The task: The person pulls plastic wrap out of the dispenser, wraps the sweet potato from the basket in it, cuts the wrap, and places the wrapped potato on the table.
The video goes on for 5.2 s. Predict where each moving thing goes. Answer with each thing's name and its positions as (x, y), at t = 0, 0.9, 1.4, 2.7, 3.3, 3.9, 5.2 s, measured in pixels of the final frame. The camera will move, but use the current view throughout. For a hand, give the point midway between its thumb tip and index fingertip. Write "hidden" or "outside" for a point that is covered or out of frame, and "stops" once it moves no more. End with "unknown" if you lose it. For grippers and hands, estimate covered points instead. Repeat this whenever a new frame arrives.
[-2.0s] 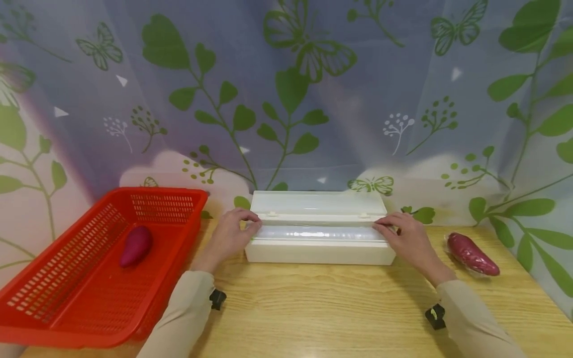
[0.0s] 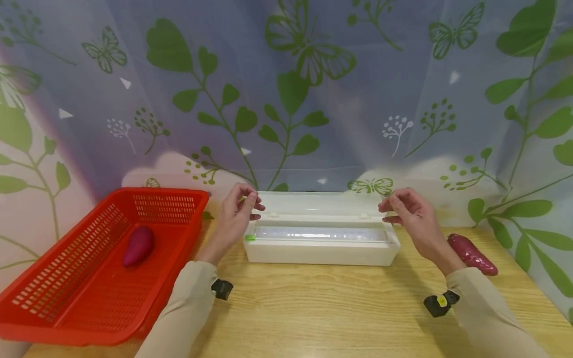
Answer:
clear plastic wrap sheet: (321, 213) (321, 207) (322, 204) (321, 195) (322, 191) (323, 190) (329, 215)
left hand: (259, 195) (256, 188) (254, 183) (249, 168) (247, 160) (244, 157) (243, 198)
right hand: (383, 199) (389, 191) (392, 185) (399, 165) (403, 157) (413, 156) (425, 198)

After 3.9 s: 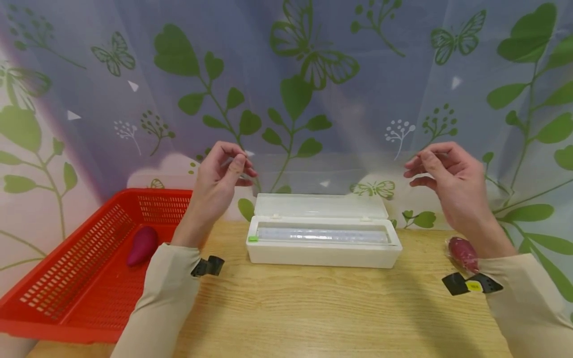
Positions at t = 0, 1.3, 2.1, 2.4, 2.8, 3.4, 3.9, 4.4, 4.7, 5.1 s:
clear plastic wrap sheet: (326, 192) (331, 217) (329, 262) (331, 283) (329, 294) (326, 307) (327, 308) (321, 310) stops
left hand: (248, 159) (247, 199) (260, 254) (264, 286) (263, 314) (264, 344) (261, 343) (257, 306) (244, 291) (233, 267)
right hand: (415, 159) (426, 201) (411, 259) (409, 288) (408, 318) (392, 348) (397, 353) (382, 331) stops

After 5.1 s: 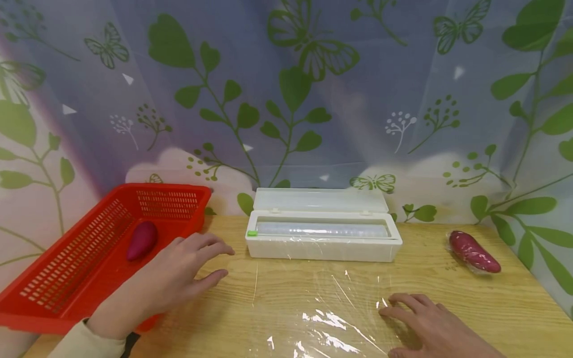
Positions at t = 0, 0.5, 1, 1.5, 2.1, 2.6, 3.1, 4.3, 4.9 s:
purple sweet potato: (142, 241) (142, 241) (142, 241) (142, 241) (142, 241) (146, 234) (145, 235) (146, 204) (157, 197)
left hand: (232, 262) (237, 255) (209, 205) (183, 186) (171, 204) (162, 223) (159, 228) (166, 207) (174, 199)

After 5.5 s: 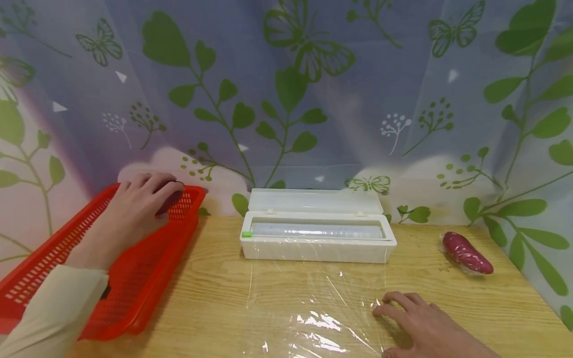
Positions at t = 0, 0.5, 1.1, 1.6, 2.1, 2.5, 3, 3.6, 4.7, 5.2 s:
purple sweet potato: (168, 198) (175, 202) (199, 209) (223, 220) (247, 235) (279, 260) (307, 286) (321, 295) (317, 298) (317, 298)
left hand: (183, 199) (189, 203) (212, 213) (233, 222) (256, 237) (286, 260) (314, 287) (329, 292) (307, 293) (256, 340)
right hand: (374, 325) (372, 324) (372, 324) (372, 324) (372, 321) (374, 319) (378, 319) (379, 325) (389, 342) (390, 341)

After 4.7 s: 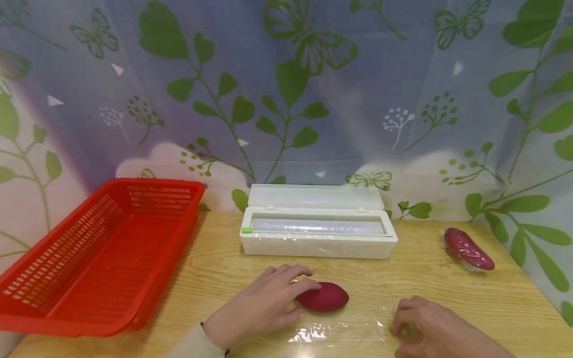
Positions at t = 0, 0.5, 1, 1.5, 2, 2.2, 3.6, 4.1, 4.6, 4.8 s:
clear plastic wrap sheet: (321, 302) (321, 302) (320, 301) (322, 296) (321, 285) (320, 281) (318, 283) (318, 284) (316, 281) (315, 281)
left hand: (308, 290) (257, 336) (250, 330) (251, 324) (249, 298) (251, 286) (254, 277) (253, 271) (273, 267) (290, 278)
right hand: (390, 338) (390, 337) (391, 332) (394, 326) (393, 307) (390, 296) (374, 283) (344, 304) (325, 297) (324, 290)

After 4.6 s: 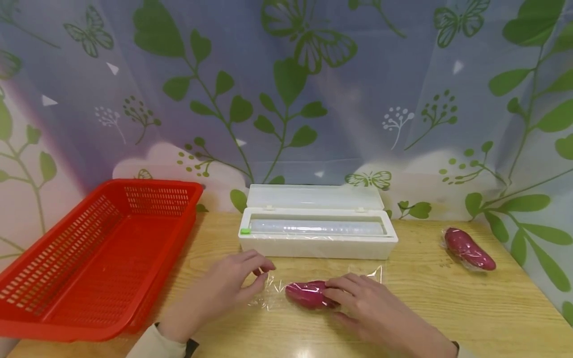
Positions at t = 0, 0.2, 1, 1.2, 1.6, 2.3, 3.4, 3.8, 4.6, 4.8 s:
purple sweet potato: (313, 294) (313, 291) (315, 277) (315, 275) (315, 269) (314, 268) (307, 272) stops
clear plastic wrap sheet: (315, 282) (314, 282) (315, 272) (315, 271) (315, 265) (314, 265) (301, 268) stops
left hand: (272, 269) (289, 280) (307, 275) (307, 271) (304, 263) (303, 263) (257, 227) stops
right hand: (325, 298) (324, 292) (322, 275) (322, 274) (323, 268) (324, 265) (312, 254) (296, 237) (264, 228) (258, 228)

